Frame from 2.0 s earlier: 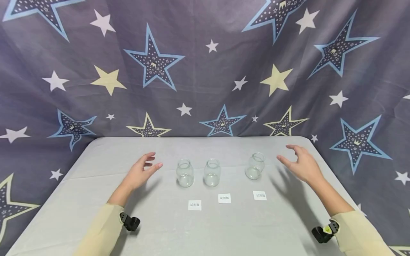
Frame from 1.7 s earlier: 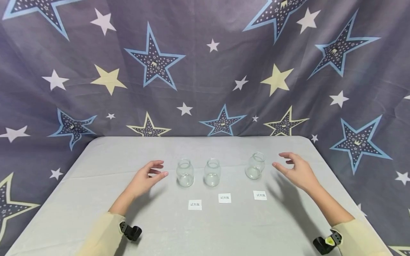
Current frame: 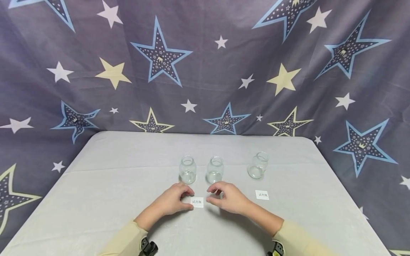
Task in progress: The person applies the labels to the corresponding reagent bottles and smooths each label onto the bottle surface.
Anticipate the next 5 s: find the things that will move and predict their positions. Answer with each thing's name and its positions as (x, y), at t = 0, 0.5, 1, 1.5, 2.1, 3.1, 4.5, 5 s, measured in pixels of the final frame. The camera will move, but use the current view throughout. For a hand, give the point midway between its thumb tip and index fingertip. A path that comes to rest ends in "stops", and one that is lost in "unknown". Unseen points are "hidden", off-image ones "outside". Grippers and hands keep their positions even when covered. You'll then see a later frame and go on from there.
white printed sticker label: (197, 202) (197, 202) (197, 201) (199, 198) (201, 194) (202, 188) stops
left hand: (189, 201) (188, 202) (189, 202) (188, 197) (190, 197) (192, 194) stops
right hand: (204, 196) (195, 201) (195, 202) (196, 199) (197, 195) (199, 192) (202, 191) (206, 188)

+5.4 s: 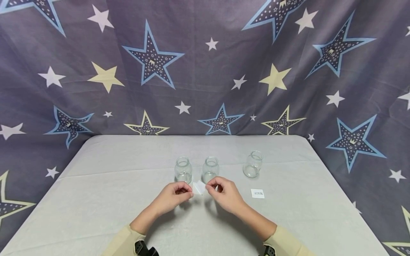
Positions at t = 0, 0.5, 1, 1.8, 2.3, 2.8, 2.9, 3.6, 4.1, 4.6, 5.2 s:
white printed sticker label: (201, 187) (203, 187) (206, 185) (208, 187) (210, 186) (211, 186) (211, 186) (210, 188) stops
white label backing paper: (196, 191) (197, 190) (197, 189) (198, 191) (196, 191) (194, 194) (194, 195) (187, 199) (185, 200) (185, 200) (187, 202)
left hand: (189, 193) (189, 194) (189, 195) (188, 196) (187, 196) (186, 199) (186, 201) (179, 203) (177, 202) stops
right hand: (203, 187) (205, 188) (208, 186) (211, 187) (213, 185) (214, 186) (214, 186) (213, 187) stops

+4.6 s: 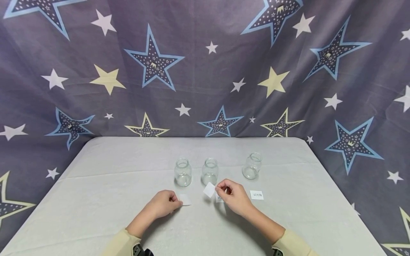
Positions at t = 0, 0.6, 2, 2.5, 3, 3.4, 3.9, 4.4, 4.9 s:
white printed sticker label: (209, 190) (208, 190) (199, 190) (198, 190) (197, 188) (198, 186) (198, 187) (198, 187) (192, 185)
left hand: (175, 204) (174, 202) (193, 190) (192, 190) (192, 190) (191, 189) (190, 189) (189, 190) (184, 188)
right hand: (212, 189) (211, 189) (199, 189) (196, 191) (194, 192) (194, 193) (201, 187) (201, 187) (195, 184)

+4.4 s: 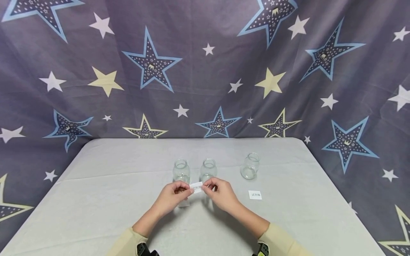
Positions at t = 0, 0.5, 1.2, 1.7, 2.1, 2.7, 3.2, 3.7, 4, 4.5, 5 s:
white printed sticker label: (197, 187) (191, 185) (184, 183) (182, 183) stops
left hand: (187, 190) (182, 188) (175, 185) (173, 184) (172, 183) (171, 182) (172, 174) (171, 175) (172, 176) (171, 175) (172, 184)
right hand: (199, 187) (193, 185) (186, 183) (184, 183) (183, 180) (184, 178) (182, 175) (184, 176) (184, 176) (184, 175) (188, 184)

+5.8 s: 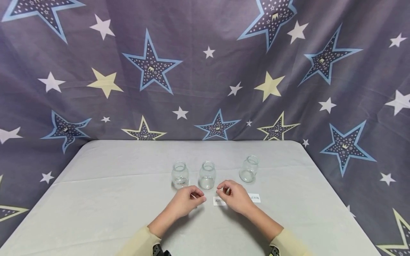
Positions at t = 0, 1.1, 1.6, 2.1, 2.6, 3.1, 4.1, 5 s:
left hand: (200, 197) (207, 203) (207, 201) stops
right hand: (213, 190) (216, 200) (215, 198) (215, 197) (214, 197) (211, 199) (216, 194) (218, 191)

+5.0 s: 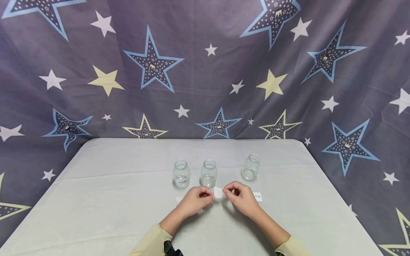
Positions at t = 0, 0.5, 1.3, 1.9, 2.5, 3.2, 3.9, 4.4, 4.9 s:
white printed sticker label: (220, 192) (220, 190) (225, 188) (228, 187) (232, 186) (229, 187) (228, 187) (227, 187) (223, 187)
white label backing paper: (217, 193) (216, 194) (219, 193) (220, 193) (220, 194) (217, 200) stops
left hand: (210, 197) (209, 197) (210, 197) (210, 198) (213, 199) (209, 206) (204, 206) (205, 201) (209, 190)
right hand: (219, 190) (222, 189) (227, 187) (230, 185) (235, 184) (232, 185) (231, 186) (230, 186) (225, 185)

